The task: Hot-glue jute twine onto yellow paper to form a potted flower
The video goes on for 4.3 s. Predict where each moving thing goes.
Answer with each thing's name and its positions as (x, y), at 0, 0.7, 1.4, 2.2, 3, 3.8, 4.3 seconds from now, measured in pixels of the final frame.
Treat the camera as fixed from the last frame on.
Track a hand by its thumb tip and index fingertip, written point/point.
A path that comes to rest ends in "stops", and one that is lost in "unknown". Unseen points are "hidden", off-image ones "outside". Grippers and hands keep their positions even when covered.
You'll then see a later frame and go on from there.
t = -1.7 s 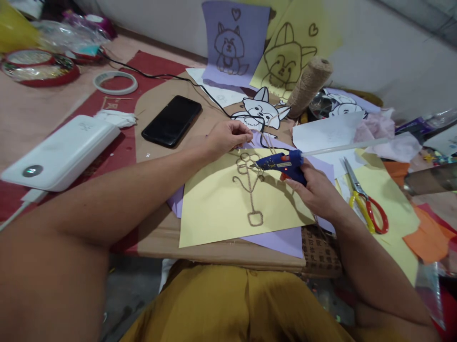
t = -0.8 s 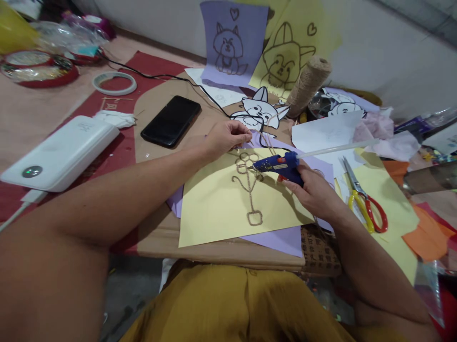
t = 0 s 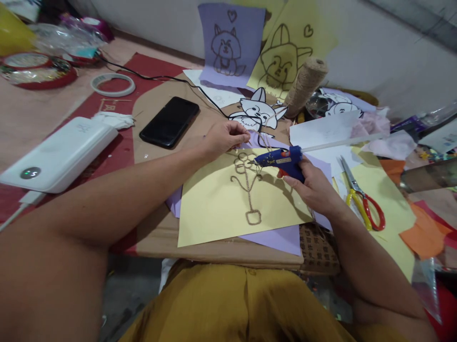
blue hot glue gun: (286, 160) (284, 159) (280, 160) (339, 131) (324, 143) (296, 144) (297, 144)
jute twine strand: (250, 140) (250, 139) (249, 140) (263, 156) (266, 155) (266, 158) (267, 162)
left hand: (250, 139)/(248, 139) (251, 139)/(248, 140) (252, 139)/(248, 139) (252, 139)/(248, 139) (254, 137)/(247, 138) (252, 154)/(246, 152) (247, 160)/(243, 158)
right hand: (284, 176)/(283, 166) (281, 176)/(282, 165) (279, 177)/(279, 168) (327, 148)/(328, 142) (315, 152)/(318, 150) (300, 152)/(301, 153) (302, 154)/(303, 152)

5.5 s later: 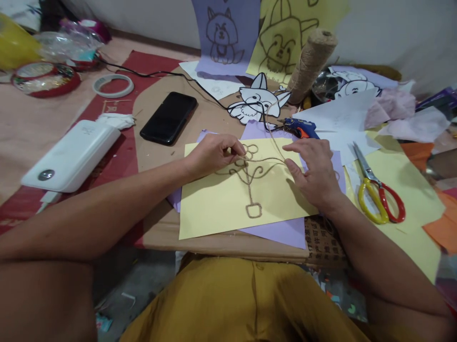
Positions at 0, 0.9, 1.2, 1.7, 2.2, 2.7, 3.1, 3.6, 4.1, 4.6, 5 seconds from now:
jute twine strand: (264, 160) (266, 164) (266, 163) (266, 163) (266, 163) (264, 164) (259, 160) (259, 157) (246, 151) (244, 149) (259, 167)
left hand: (242, 157)/(242, 158) (238, 159)/(247, 162) (239, 155)/(243, 155) (240, 158)/(245, 158) (239, 158)/(246, 162) (242, 157)/(243, 158) (235, 147)/(235, 148) (244, 153)/(242, 149) (241, 139)/(237, 137) (242, 141)/(238, 138) (246, 140)/(240, 135)
right hand: (287, 162)/(282, 151) (262, 190)/(255, 191) (262, 190)/(256, 191) (262, 191)/(256, 190) (262, 190)/(255, 190) (262, 189)/(255, 190) (261, 190)/(255, 190) (261, 189)/(253, 185) (248, 175)/(243, 160) (247, 172)/(241, 163) (272, 151)/(271, 150)

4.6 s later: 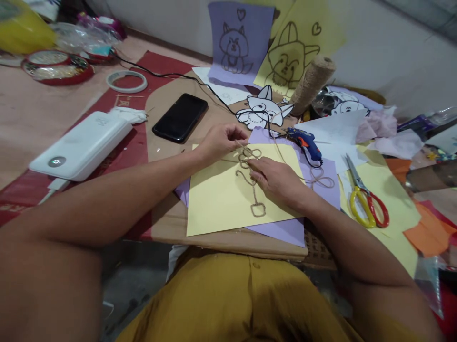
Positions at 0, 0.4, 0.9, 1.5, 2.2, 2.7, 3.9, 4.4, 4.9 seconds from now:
blue hot glue gun: (304, 141) (304, 141) (304, 141) (304, 141) (304, 141) (304, 141) (304, 141) (315, 131) (327, 131)
jute twine strand: (251, 152) (265, 169) (283, 149) (286, 156) (282, 146) (290, 137) (284, 147) (280, 141) (266, 160)
left hand: (250, 145)/(246, 142) (255, 144)/(250, 138) (290, 154)/(280, 142) (288, 157)/(281, 154) (281, 152)/(272, 146) (271, 140)/(264, 138) (273, 131)/(273, 124) (270, 131)/(266, 128) (264, 123)/(259, 122)
right hand: (253, 173)/(247, 165) (280, 155)/(279, 153) (285, 151)/(285, 154) (294, 150)/(294, 163) (292, 154)/(286, 144) (326, 138)/(309, 159) (327, 133)/(320, 141) (313, 142)/(313, 143) (317, 147)/(325, 139)

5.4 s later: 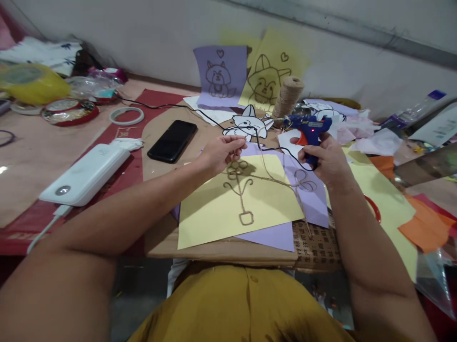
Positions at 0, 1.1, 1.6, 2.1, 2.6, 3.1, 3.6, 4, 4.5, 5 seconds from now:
blue hot glue gun: (313, 129) (289, 138) (290, 138) (290, 138) (290, 138) (289, 138) (287, 140) (287, 140) (288, 140) (296, 134)
jute twine strand: (251, 171) (252, 141) stops
right hand: (301, 148)/(310, 135) (283, 158)/(285, 142) (284, 158)/(287, 144) (284, 158)/(286, 145) (284, 159)/(286, 146) (283, 159)/(285, 147) (283, 160)/(284, 148) (283, 161)/(284, 148) (283, 161)/(283, 146) (288, 152)/(292, 140)

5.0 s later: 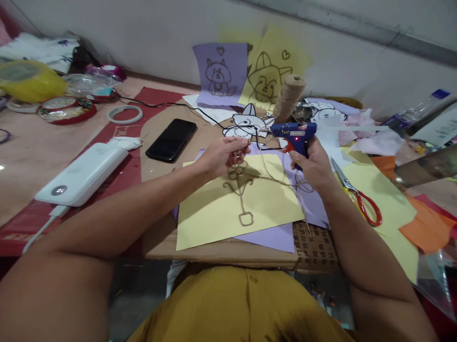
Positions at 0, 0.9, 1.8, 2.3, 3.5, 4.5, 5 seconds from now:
blue hot glue gun: (298, 134) (295, 150) stops
jute twine strand: (255, 143) (267, 148) (268, 156) (268, 163) (273, 168) (270, 164) (260, 166)
left hand: (252, 143)/(250, 147) (263, 151)/(259, 154) (270, 160)/(263, 166) (274, 169)/(269, 174) (275, 169)/(267, 173) (273, 165)/(267, 168) (263, 151)/(255, 151)
right hand: (289, 152)/(293, 140) (279, 151)/(273, 141) (277, 154)/(269, 151) (268, 165)/(268, 163) (282, 155)/(270, 140) (276, 155)/(269, 154) (252, 178)/(252, 170)

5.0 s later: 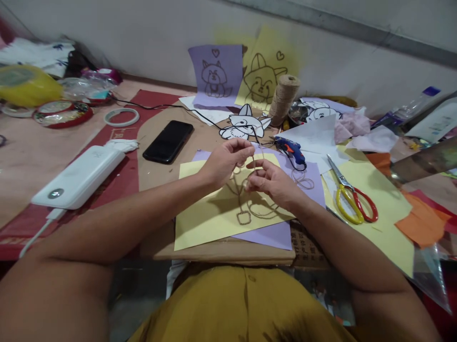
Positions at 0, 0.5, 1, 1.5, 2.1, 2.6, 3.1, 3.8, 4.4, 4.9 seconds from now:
jute twine strand: (256, 165) (257, 162) (254, 169) (256, 168) (258, 166) (260, 167) (268, 164) (268, 164) (290, 168) (285, 172)
yellow paper with twine flower: (236, 201) (236, 201) (236, 201) (236, 201) (236, 201) (236, 201) (236, 201) (237, 192) (242, 188) (244, 193)
left hand: (258, 150)/(251, 151) (251, 153)/(248, 158) (242, 171)/(241, 172) (251, 190)/(250, 182) (255, 193)/(254, 177) (255, 206)/(256, 192) (254, 201)/(257, 194) (239, 159)/(239, 158) (252, 153)/(253, 152) (258, 175)/(259, 174)
right hand: (248, 177)/(249, 169) (262, 168)/(269, 179) (261, 176)/(260, 166) (261, 172)/(257, 173) (263, 169)/(259, 170) (267, 168)/(264, 171) (273, 165)/(268, 162) (268, 170)/(265, 164) (290, 162)/(289, 167) (280, 157)/(278, 163)

